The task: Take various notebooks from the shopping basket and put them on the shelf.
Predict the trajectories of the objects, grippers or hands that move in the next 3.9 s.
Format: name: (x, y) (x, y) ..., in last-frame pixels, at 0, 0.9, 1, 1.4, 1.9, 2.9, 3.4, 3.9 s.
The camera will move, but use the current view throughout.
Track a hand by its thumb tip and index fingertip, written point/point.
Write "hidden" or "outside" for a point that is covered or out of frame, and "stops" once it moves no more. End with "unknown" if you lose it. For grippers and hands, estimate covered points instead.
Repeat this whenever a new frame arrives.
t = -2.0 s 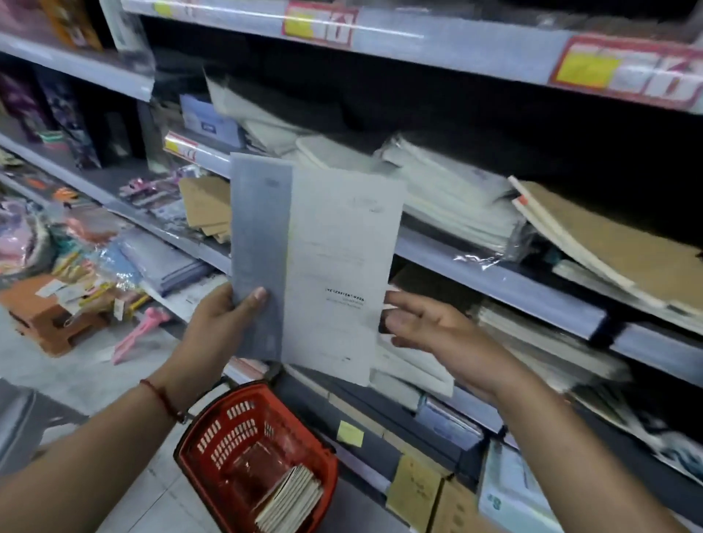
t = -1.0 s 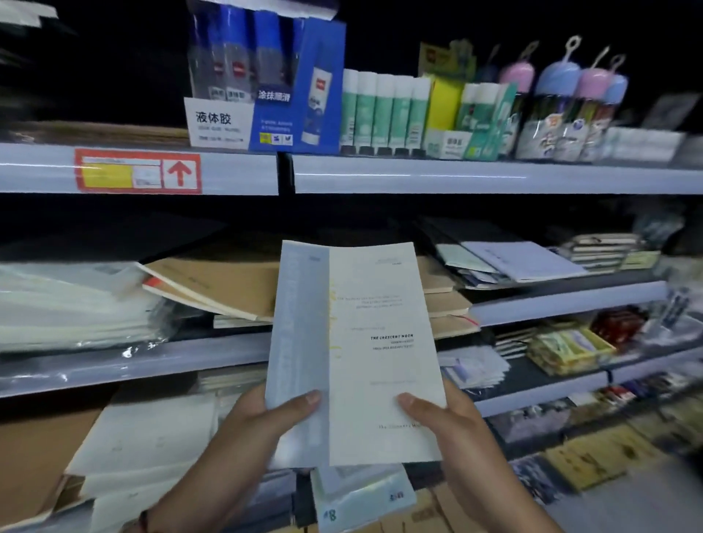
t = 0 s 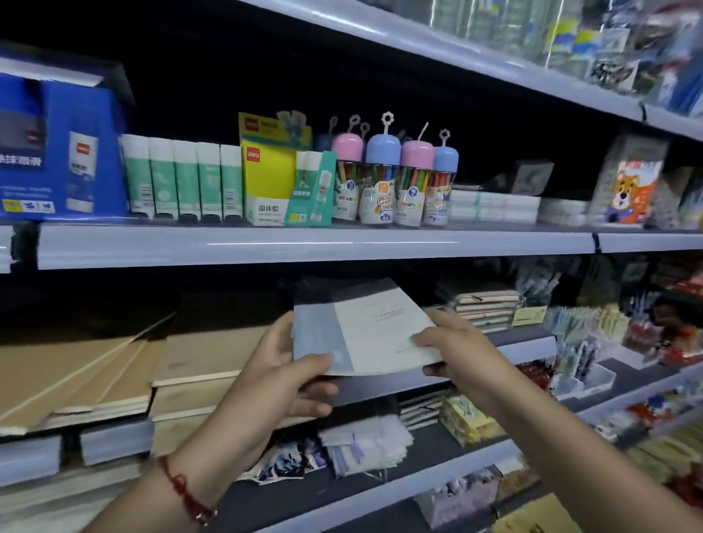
blue and white notebook: (362, 326) (338, 303) (337, 302) (344, 299) stops
left hand: (330, 357)/(316, 317) (325, 321)/(325, 312) (325, 322)/(326, 308) (255, 430)/(243, 455) outside unknown
right hand: (414, 336)/(400, 317) (381, 322)/(369, 315) (383, 323)/(367, 315) (300, 409)/(288, 415) outside outside outside outside

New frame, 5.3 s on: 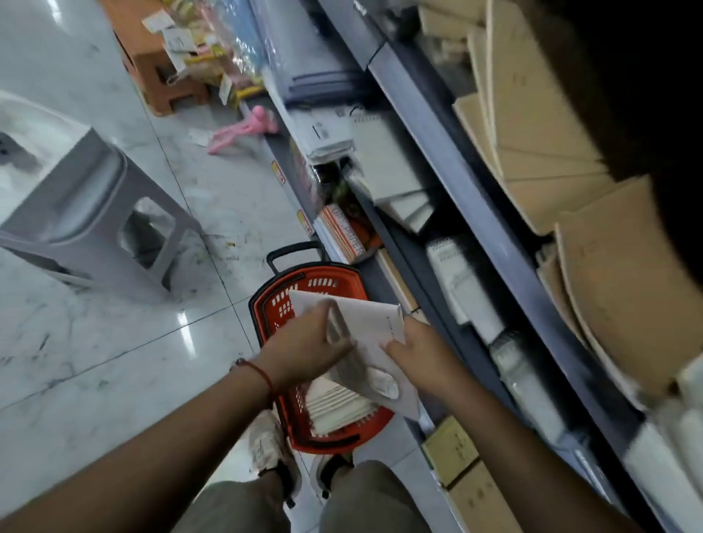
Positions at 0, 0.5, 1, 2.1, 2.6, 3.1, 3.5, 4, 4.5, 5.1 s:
pale pink notebook with round emblem: (360, 346) outside hidden hidden hidden hidden hidden hidden hidden hidden
left hand: (358, 341)/(343, 300) (495, 393)/(483, 371) unknown
right hand: (385, 338)/(380, 323) outside unknown

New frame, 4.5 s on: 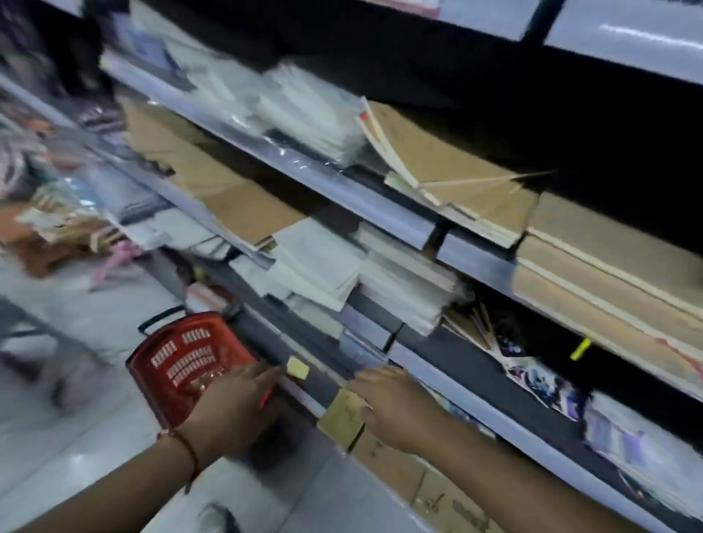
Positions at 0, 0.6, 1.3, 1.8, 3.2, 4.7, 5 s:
blue and white notebook: hidden hidden (208, 382) (208, 396) (156, 251) (428, 227) (493, 257)
left hand: (281, 403)/(284, 376) (129, 409)/(124, 395) (202, 398)/(199, 393) (221, 409)/(209, 417) (133, 235)/(139, 228) (376, 217)/(393, 206) (441, 228)/(459, 218)
right hand: (364, 403)/(354, 391) (230, 373)/(241, 367) (224, 379)/(232, 384) (222, 389)/(228, 386) (176, 225)/(165, 225) (478, 289)/(471, 255) (514, 339)/(561, 298)

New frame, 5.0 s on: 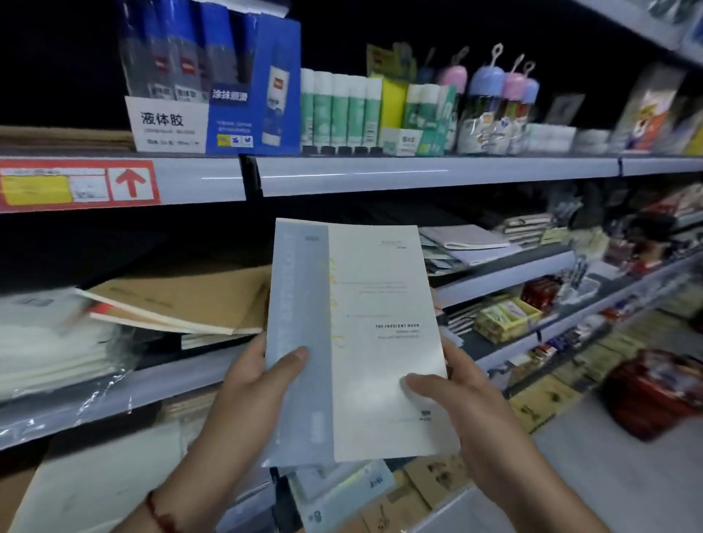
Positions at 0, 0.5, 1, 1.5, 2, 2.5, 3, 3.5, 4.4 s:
blue and white notebook: (360, 341) (464, 262) (483, 222) (464, 224) (465, 225) (465, 232) stops
left hand: (303, 349)/(307, 331) (419, 282)/(409, 255) (490, 241)/(468, 226) (466, 230)/(447, 223) (463, 245)/(454, 232) (346, 495)/(327, 477) outside outside outside
right hand: (408, 373)/(406, 333) (512, 278)/(501, 256) (506, 223)/(511, 220) (486, 237)/(477, 233) (490, 241)/(477, 240) (391, 440)/(370, 441) outside outside outside

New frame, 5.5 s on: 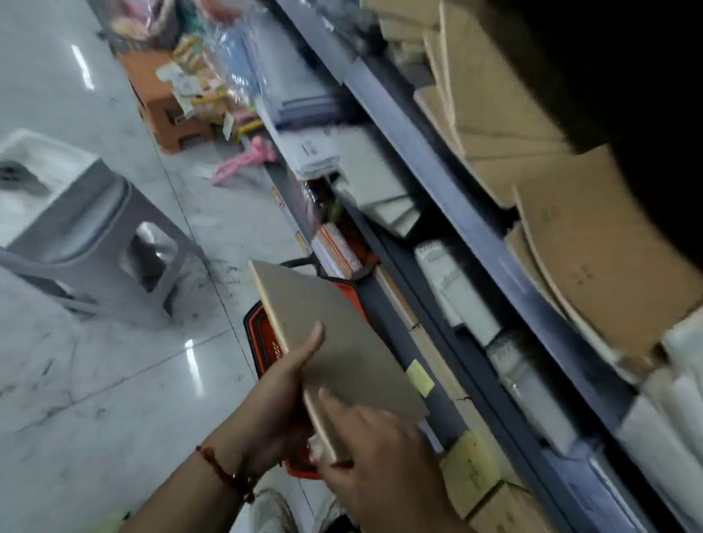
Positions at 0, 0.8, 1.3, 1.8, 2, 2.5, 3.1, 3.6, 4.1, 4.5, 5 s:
brown kraft notebook with pink ribbon: (335, 352) outside hidden hidden hidden hidden hidden hidden hidden hidden hidden

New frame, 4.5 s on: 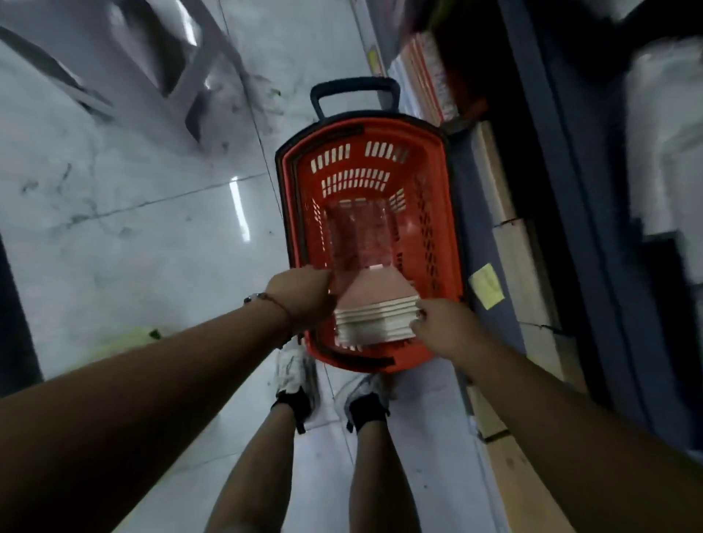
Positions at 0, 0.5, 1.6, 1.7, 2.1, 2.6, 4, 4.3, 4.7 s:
brown kraft notebook: (376, 287) (372, 287) (388, 246) (397, 240) (563, 266) hidden hidden hidden hidden
left hand: (341, 295)/(337, 286) (374, 308)/(363, 308) (389, 296)/(381, 269) (398, 294)/(394, 271) (471, 236)/(451, 77) unknown
right hand: (408, 325)/(408, 322) (394, 280)/(398, 284) (407, 255)/(408, 258) (423, 255)/(424, 261) (637, 192)/(633, 217) unknown

